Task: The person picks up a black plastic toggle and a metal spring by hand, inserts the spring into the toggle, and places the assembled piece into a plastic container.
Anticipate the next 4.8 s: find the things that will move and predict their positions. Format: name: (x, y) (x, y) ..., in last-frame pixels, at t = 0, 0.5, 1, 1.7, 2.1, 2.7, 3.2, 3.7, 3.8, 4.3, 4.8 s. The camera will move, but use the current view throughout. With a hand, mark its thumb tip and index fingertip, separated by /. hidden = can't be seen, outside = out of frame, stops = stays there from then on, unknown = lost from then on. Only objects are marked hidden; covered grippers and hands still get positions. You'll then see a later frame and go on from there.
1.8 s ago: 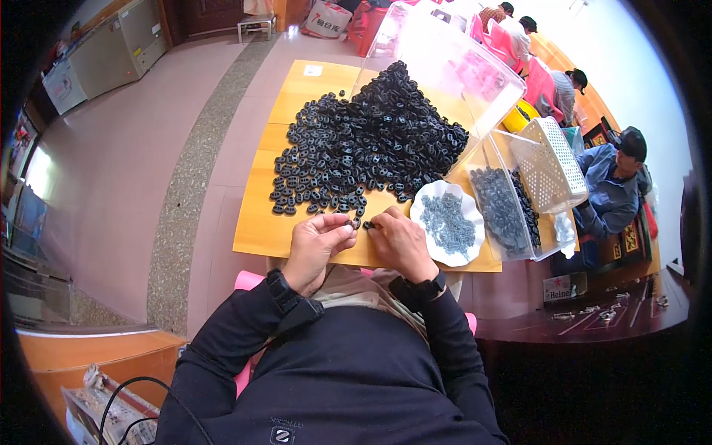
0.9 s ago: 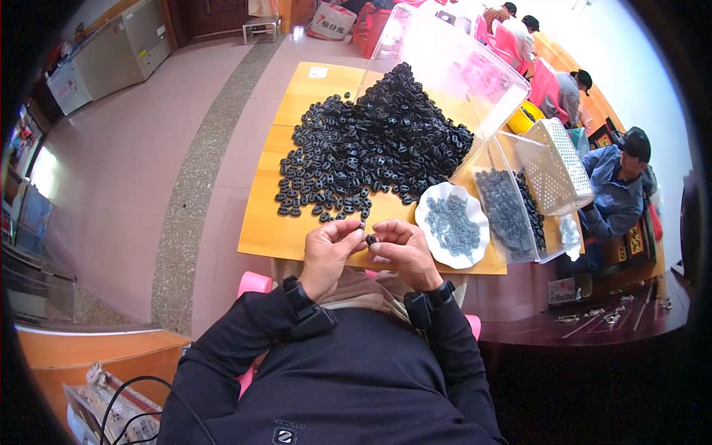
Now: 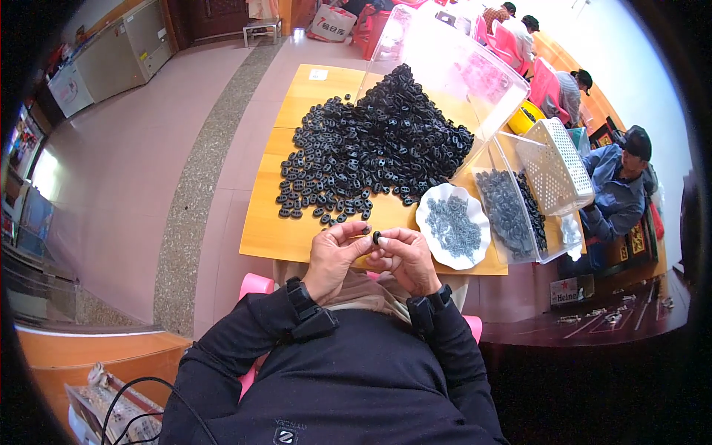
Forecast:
left hand: (368, 239)/(367, 226) (367, 238)/(368, 227) (368, 239)/(369, 229) (366, 238)/(367, 230) (367, 240)/(366, 232) (368, 240)/(369, 233) (369, 240)/(371, 233) (372, 242)/(374, 236) stops

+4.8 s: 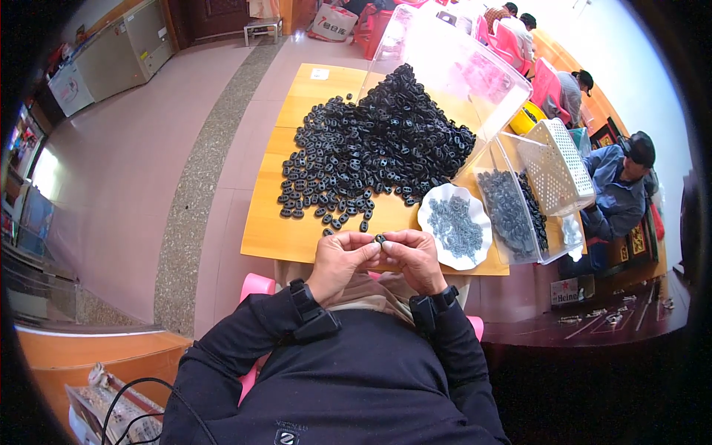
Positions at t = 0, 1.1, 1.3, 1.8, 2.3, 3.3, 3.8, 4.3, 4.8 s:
black oval toggle shell: (379, 238) (382, 240) (402, 231) hidden hidden hidden hidden hidden hidden
left hand: (375, 244)/(375, 240) (381, 247)/(382, 238) (371, 240)/(372, 233) (342, 218)/(344, 212) (330, 210)/(329, 203) (330, 213)/(330, 207) (342, 213)/(343, 210) (349, 223)/(350, 219) (348, 226)/(348, 221)
right hand: (390, 243)/(384, 237) (393, 245)/(386, 239) (414, 237)/(410, 226) (439, 226)/(441, 217) (366, 239)/(370, 232) (374, 230)/(374, 212) (367, 232)/(370, 205) (418, 204)/(414, 190) (420, 188)/(416, 176)

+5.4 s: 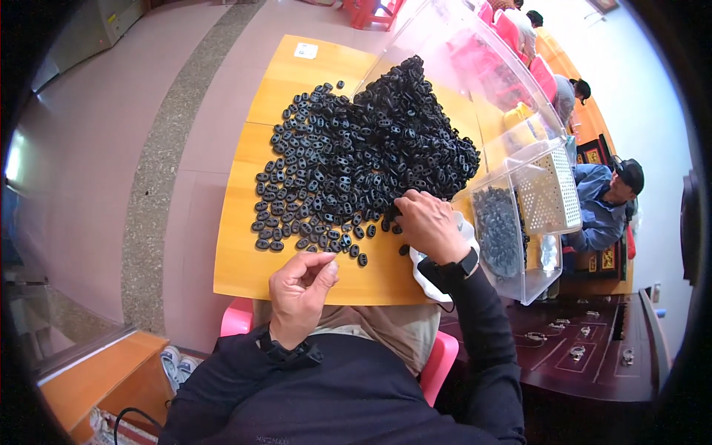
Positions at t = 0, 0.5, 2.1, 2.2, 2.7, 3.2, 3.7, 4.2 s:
handful of black toggle pieces: hidden hidden hidden hidden (429, 97) (455, 93) (401, 194) (385, 241)
left hand: (333, 267)/(334, 259) (333, 269)/(333, 263) (334, 273)/(330, 266) (334, 273)/(330, 266) (336, 275)/(333, 267) (339, 277)/(337, 271) (361, 292)/(359, 282) (373, 287)/(373, 279)
right hand: (404, 220)/(404, 207) (432, 172)/(432, 163) (435, 98)/(421, 88) (435, 98)/(421, 88) (436, 101)/(426, 96) (440, 94)/(446, 96) (387, 201)/(388, 203) (371, 249)/(372, 248)

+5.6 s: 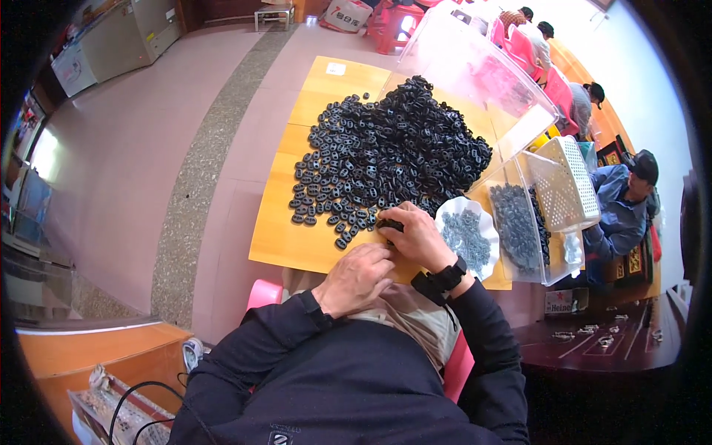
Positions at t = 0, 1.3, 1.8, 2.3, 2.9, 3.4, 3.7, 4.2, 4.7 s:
left hand: (389, 280)/(390, 267) (384, 272)/(386, 264) (384, 266)/(385, 256) (381, 253)/(382, 256) (382, 255)/(382, 255) (384, 258)/(386, 251) (386, 262)/(387, 254) (389, 264)/(391, 260) (409, 271)/(411, 267)
right hand: (388, 230)/(385, 218) (399, 251)/(398, 241) (396, 253)/(401, 253) (407, 265)/(409, 262) (455, 254)/(456, 251) (460, 250)/(460, 246) (461, 250)/(462, 247) (462, 251)/(463, 249) (459, 252)/(456, 252)

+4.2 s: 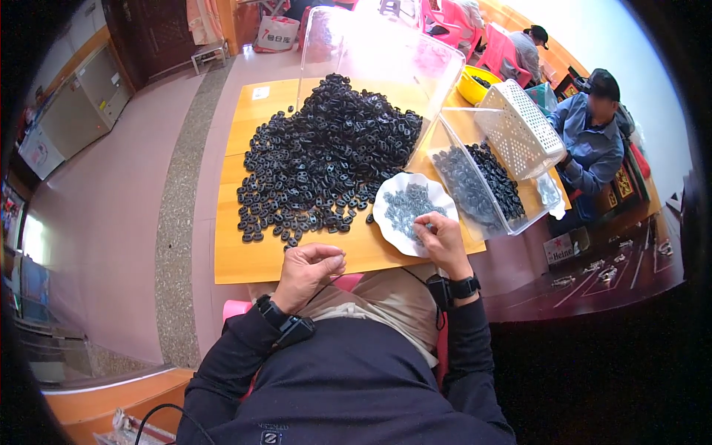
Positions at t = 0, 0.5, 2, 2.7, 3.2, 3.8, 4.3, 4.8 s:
small metal spring: (416, 222) (405, 224) hidden hidden (368, 249) stops
left hand: (338, 258)/(340, 253) (358, 259)/(361, 256) (358, 242)/(364, 247) (361, 250)/(369, 252) (358, 254)/(365, 246) (354, 251)/(360, 243) stops
right hand: (417, 226)/(417, 224) (406, 228)/(405, 229) (408, 230)/(410, 230) (372, 253)/(372, 249) stops

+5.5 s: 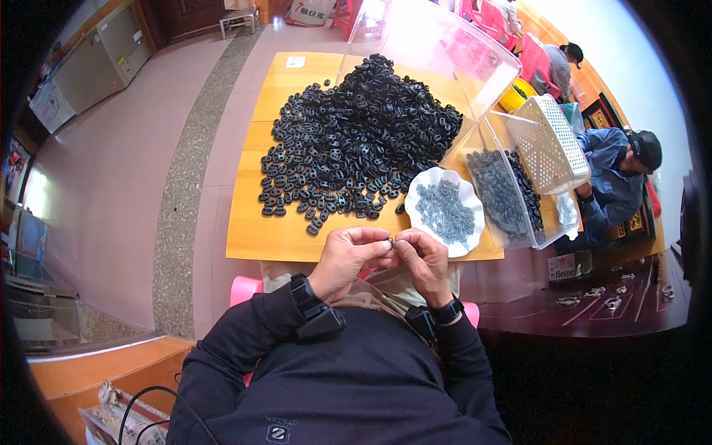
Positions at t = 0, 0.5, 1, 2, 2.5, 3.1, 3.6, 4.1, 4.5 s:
small black toggle insert: (390, 241) (390, 241) (386, 240) (346, 218) (351, 224) stops
black oval toggle shell: hidden hidden hidden (374, 219) (374, 225) (372, 225) (365, 231) stops
left hand: (385, 242)/(388, 236) (384, 242)/(386, 235) (381, 242)/(382, 235) (340, 220)/(341, 215) (346, 225)/(345, 220) (345, 226)/(348, 219) (351, 229)/(351, 219) stops
right hand: (399, 242)/(397, 243) (397, 242)/(394, 244) (394, 241)/(390, 239) (376, 225)/(378, 218) (379, 230)/(379, 222) (377, 228)/(373, 221) (371, 237)/(366, 226) (371, 238)/(366, 226) (370, 241)/(366, 232)

